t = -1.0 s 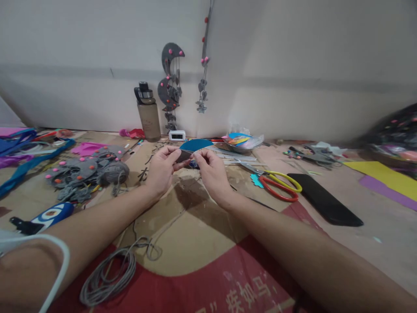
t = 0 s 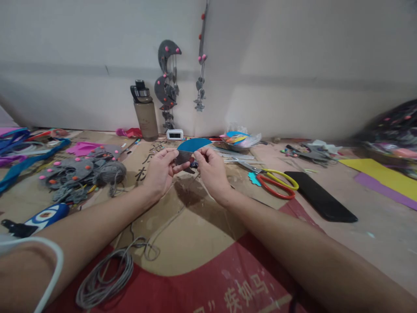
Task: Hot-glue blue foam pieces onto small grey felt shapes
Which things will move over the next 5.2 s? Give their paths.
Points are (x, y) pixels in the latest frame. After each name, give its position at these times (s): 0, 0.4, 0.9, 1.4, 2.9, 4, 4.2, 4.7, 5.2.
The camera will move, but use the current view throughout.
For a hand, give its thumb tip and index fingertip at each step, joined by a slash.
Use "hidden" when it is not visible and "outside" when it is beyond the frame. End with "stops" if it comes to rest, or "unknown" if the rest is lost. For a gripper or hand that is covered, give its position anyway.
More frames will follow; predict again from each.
left hand: (179, 151)/(179, 153) (180, 151)/(182, 152) (178, 151)/(179, 152) (178, 155)/(174, 155) (188, 160)/(188, 161) (185, 156)/(184, 159) (186, 155)/(184, 157) (183, 155)/(184, 155) (183, 154)/(184, 155)
right hand: (196, 152)/(195, 157) (196, 151)/(195, 156) (195, 152)/(196, 158) (195, 153)/(195, 158) (189, 158)/(187, 159) (195, 159)/(194, 159) stops

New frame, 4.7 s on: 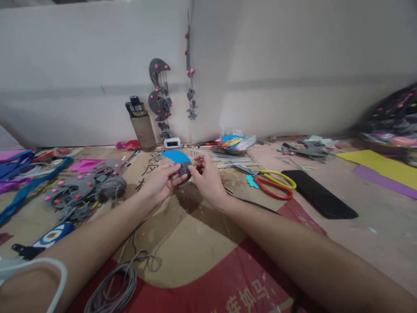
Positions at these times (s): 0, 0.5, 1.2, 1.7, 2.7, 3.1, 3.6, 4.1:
blue foam and grey felt crescent: (181, 162) (180, 160) (179, 160) (179, 159) (179, 160) (167, 153) (158, 150) (160, 149)
blue hot glue gun: (190, 173) (190, 173) (190, 173) (190, 173) (190, 173) (190, 173) (197, 171) (202, 160)
left hand: (180, 165)/(181, 166) (179, 165)/(180, 165) (179, 165)/(181, 164) (178, 165)/(180, 164) (178, 165)/(179, 165) (166, 157)/(166, 158) (158, 153)/(154, 154) (162, 152)/(160, 155)
right hand: (192, 166)/(194, 160) (190, 167)/(188, 162) (189, 167)/(189, 160) (188, 167)/(187, 161) (189, 167)/(189, 163) (187, 169)/(184, 170) (200, 172)/(207, 170) (206, 170)/(209, 164)

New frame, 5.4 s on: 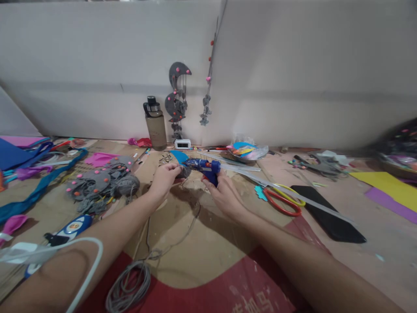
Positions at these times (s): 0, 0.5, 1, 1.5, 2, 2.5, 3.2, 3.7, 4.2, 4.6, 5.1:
blue hot glue gun: (207, 167) (206, 168) (206, 169) (206, 169) (207, 168) (206, 169) (209, 168) (210, 167) (213, 165) (212, 173) (222, 179)
left hand: (185, 166)/(183, 170) (186, 167)/(184, 171) (186, 166)/(184, 170) (186, 166)/(184, 170) (184, 164)/(183, 167) (185, 165)/(183, 170) (182, 162)/(178, 166) (180, 160)/(176, 165) (180, 160)/(177, 165) (183, 160)/(182, 163) (184, 161)/(184, 162)
right hand: (205, 178)/(205, 173) (206, 179)/(206, 173) (206, 180)/(207, 174) (206, 180)/(206, 174) (207, 179)/(206, 173) (206, 180)/(205, 171) (208, 179)/(206, 171) (210, 178)/(208, 170) (209, 176)/(211, 173) (216, 174)/(220, 172) (188, 169)/(191, 167)

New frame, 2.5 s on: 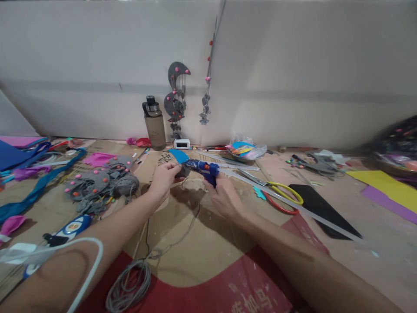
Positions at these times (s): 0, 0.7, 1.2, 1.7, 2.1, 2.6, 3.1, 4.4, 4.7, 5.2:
blue foam and grey felt crescent: (180, 159) (179, 157) (177, 156) (178, 157) (182, 156) (184, 156) (188, 158) (190, 160) stops
blue hot glue gun: (205, 169) (208, 168) (209, 167) (212, 164) (211, 173) (221, 178) stops
left hand: (185, 164)/(183, 169) (181, 161)/(178, 166) (179, 160)/(175, 164) (180, 160)/(176, 165) (183, 160)/(181, 162) (183, 160)/(184, 161) (186, 162)/(185, 163) stops
right hand: (205, 179)/(204, 171) (207, 178)/(206, 171) (209, 177)/(207, 169) (208, 175)/(210, 173) (215, 173)/(219, 172) (187, 169)/(191, 166) (200, 162)/(198, 165) (201, 165)/(201, 166) stops

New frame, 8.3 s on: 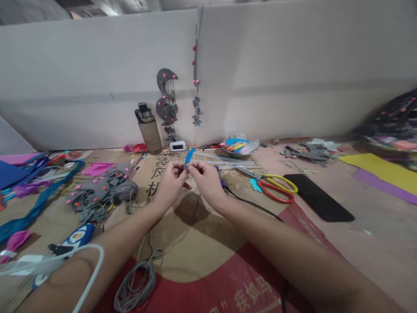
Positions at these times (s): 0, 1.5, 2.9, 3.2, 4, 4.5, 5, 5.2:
blue foam and grey felt crescent: (189, 159) (174, 157) (174, 157) (177, 159) stops
blue hot glue gun: (220, 180) (220, 180) (210, 155) (202, 161) (198, 165) stops
left hand: (191, 169)/(185, 167) (168, 158)/(166, 160) (169, 159)/(168, 160) (175, 161)/(174, 162) stops
right hand: (191, 167)/(186, 168) (188, 173)/(184, 176) (209, 167)/(211, 155) (202, 172)/(201, 165) (199, 175)/(199, 165) stops

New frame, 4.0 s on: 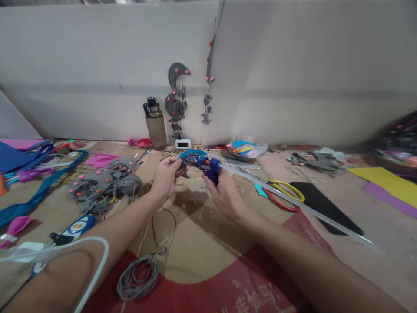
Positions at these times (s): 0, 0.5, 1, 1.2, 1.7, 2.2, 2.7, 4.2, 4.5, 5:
blue hot glue gun: (207, 164) (209, 164) (209, 164) (208, 165) (207, 167) (210, 164) (217, 162) (229, 187) stops
left hand: (183, 159)/(181, 162) (180, 157)/(178, 160) (180, 156)/(177, 159) (182, 158)/(179, 160) (184, 159)/(181, 162) (178, 155)/(176, 157) (176, 154)/(172, 156) (184, 155)/(183, 154) (184, 154)/(181, 156) (183, 154)/(180, 157)
right hand: (206, 175)/(206, 164) (208, 174)/(208, 165) (208, 174)/(209, 166) (206, 175)/(207, 166) (204, 176)/(205, 164) (209, 174)/(209, 165) (214, 170)/(214, 166) (194, 160)/(191, 161) (193, 160)/(191, 163) (199, 157)/(196, 160)

